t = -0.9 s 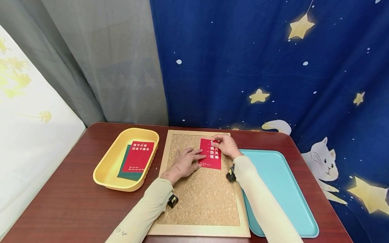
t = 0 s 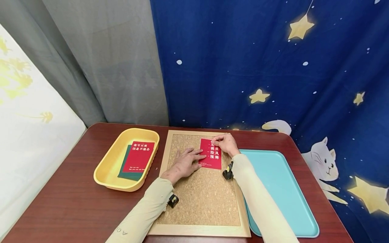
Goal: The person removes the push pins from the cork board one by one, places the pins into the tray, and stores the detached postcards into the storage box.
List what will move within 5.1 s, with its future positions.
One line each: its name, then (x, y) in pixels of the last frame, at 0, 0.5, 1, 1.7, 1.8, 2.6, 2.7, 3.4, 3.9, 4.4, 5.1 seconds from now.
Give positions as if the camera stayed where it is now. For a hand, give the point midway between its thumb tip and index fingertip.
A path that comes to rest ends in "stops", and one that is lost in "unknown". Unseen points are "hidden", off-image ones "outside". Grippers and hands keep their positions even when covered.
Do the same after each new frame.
small silver push pin: (211, 141) (212, 141) (212, 142) (213, 145) (214, 145) (222, 146) (223, 147) (236, 153) (243, 158) (245, 162) (242, 169)
right hand: (209, 142) (209, 143) (209, 143) (210, 145) (211, 146) (219, 147) (221, 148) (232, 153) (239, 158) (242, 160) (241, 161)

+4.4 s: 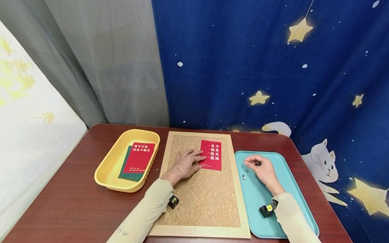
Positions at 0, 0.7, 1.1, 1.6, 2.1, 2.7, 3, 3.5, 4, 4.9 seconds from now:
small silver push pin: (245, 163) (242, 170) hidden hidden hidden hidden hidden hidden hidden hidden
right hand: (242, 162) (241, 162) (235, 163) (227, 168) (225, 171) stops

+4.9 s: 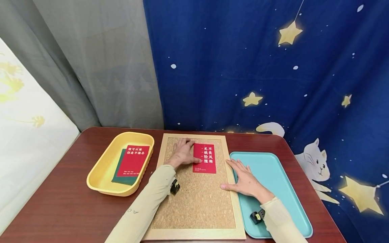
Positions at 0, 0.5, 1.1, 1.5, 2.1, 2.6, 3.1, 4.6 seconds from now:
red postcard with vertical white text: (204, 158) (205, 156) (206, 153) (206, 153) (200, 151) (193, 149) (185, 147) (150, 144)
left hand: (194, 151) (196, 149) (196, 145) (197, 144) (192, 140) (184, 139) (174, 137) (138, 136)

